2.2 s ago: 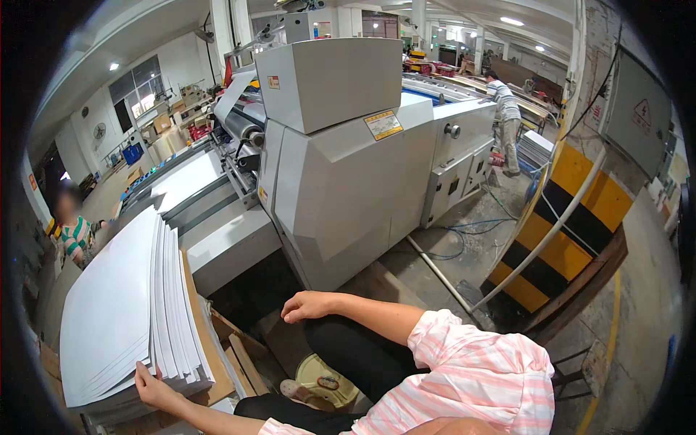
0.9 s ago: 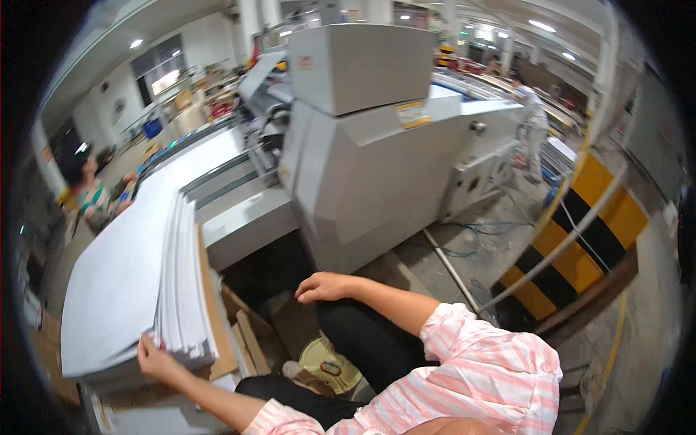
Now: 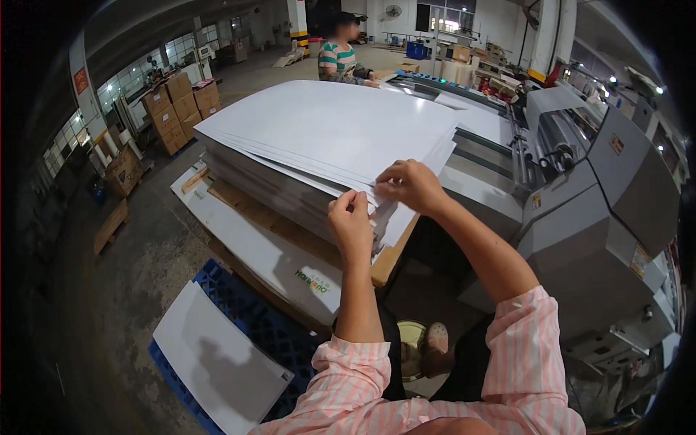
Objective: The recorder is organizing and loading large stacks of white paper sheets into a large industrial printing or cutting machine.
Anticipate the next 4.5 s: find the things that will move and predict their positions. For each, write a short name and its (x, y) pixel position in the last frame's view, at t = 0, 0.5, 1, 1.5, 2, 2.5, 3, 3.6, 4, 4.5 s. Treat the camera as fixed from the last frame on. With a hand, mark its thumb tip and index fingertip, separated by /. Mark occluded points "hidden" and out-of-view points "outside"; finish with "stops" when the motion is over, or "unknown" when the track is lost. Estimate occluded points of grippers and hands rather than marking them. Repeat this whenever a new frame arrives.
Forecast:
bunch of large white paper sheets: (332, 130) (321, 131) (317, 132) (315, 130) (355, 104) (372, 128) (373, 129) (373, 128) (375, 127) (376, 122)
left hand: (362, 193)/(359, 194) (358, 194)/(358, 191) (327, 197)/(320, 192) (343, 196)/(323, 190) (328, 194)/(335, 192) (317, 187)/(320, 181) (323, 192)/(325, 183) (316, 193)/(309, 187) (325, 191)/(308, 190) (330, 191)/(331, 189)
right hand: (384, 185)/(385, 178) (376, 187)/(375, 181) (365, 195)/(368, 190) (369, 186)/(362, 173) (345, 136)/(355, 137) (339, 190)/(347, 184) (350, 189)/(360, 187) (342, 199)/(350, 190) (341, 187)/(350, 185) (341, 161)/(345, 159)

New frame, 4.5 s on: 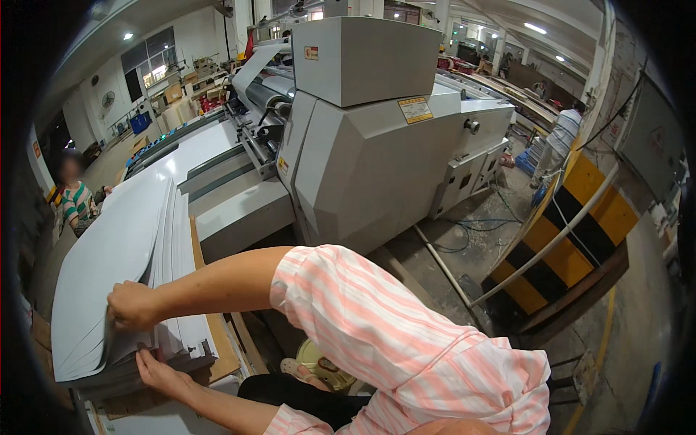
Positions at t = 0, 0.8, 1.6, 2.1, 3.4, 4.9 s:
right hand: (117, 325)/(119, 319) (146, 344)/(139, 341) (138, 335)/(145, 327) (152, 339)/(147, 332) (146, 339)/(146, 333) (97, 309)/(108, 308)

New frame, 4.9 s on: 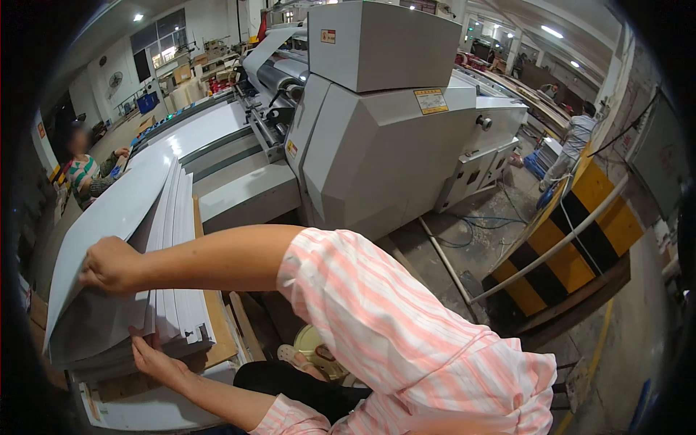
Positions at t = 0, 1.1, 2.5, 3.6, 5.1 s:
bunch of large white paper sheets: (100, 237) (110, 241) stops
left hand: (132, 332)/(136, 325) (132, 327)/(129, 317) (131, 327)/(130, 328) (138, 329)/(137, 321) (133, 334)/(127, 338)
right hand: (93, 286)/(105, 284) (107, 306)/(117, 299) (139, 323)/(143, 310) (144, 315)/(139, 312) (143, 325)/(139, 312)

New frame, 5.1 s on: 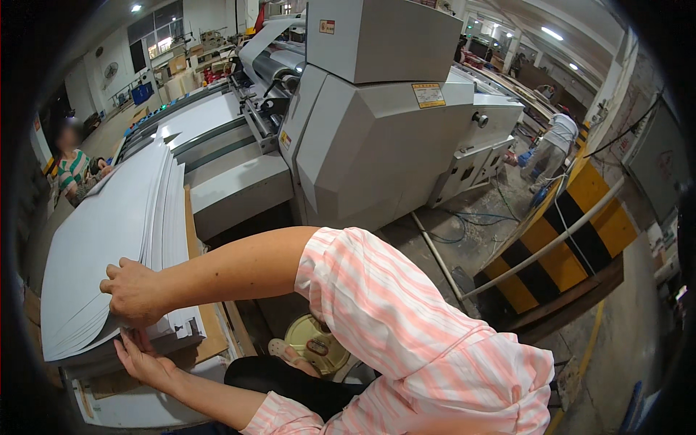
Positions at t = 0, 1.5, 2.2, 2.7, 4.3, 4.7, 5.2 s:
bunch of large white paper sheets: (102, 239) (101, 242) (100, 239) (95, 237) (109, 227) (105, 244) (110, 232)
left hand: (122, 332)/(117, 336) (126, 327)/(124, 322) (120, 333)/(109, 323) (122, 329)/(126, 321) (118, 332)/(112, 320) (114, 330)/(110, 320) (118, 331)/(106, 322)
right hand: (131, 323)/(127, 310) (130, 309)/(130, 305) (118, 317)/(118, 303) (95, 296)/(101, 290) (127, 311)/(128, 303) (131, 329)/(129, 316) (126, 315)/(127, 303)

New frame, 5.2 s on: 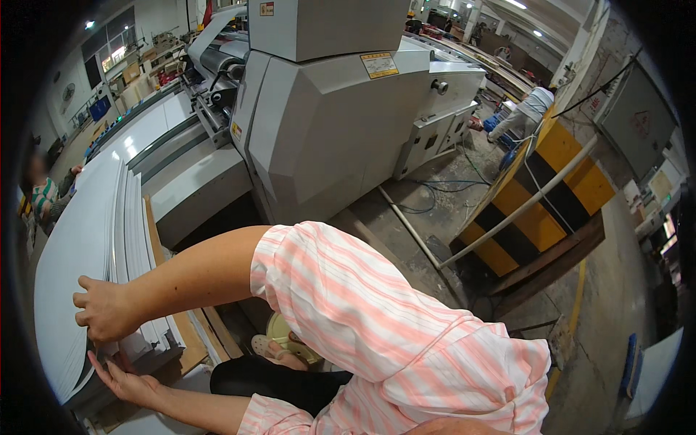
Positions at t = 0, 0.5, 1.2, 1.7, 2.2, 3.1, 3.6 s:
bunch of large white paper sheets: (76, 261) (77, 245) (75, 258) (74, 267) (78, 262) (80, 248) (80, 247)
left hand: (102, 360)/(91, 353) (101, 345)/(106, 347) (106, 355)/(107, 352) (96, 367)/(96, 354) (100, 353)/(104, 348) (99, 356)/(112, 363) (97, 359)/(109, 361)
right hand: (105, 341)/(103, 330) (74, 307)/(77, 306) (105, 337)/(102, 335) (97, 352)/(91, 344) (124, 355)/(116, 345) (275, 251)/(274, 248) (276, 251)/(274, 247)

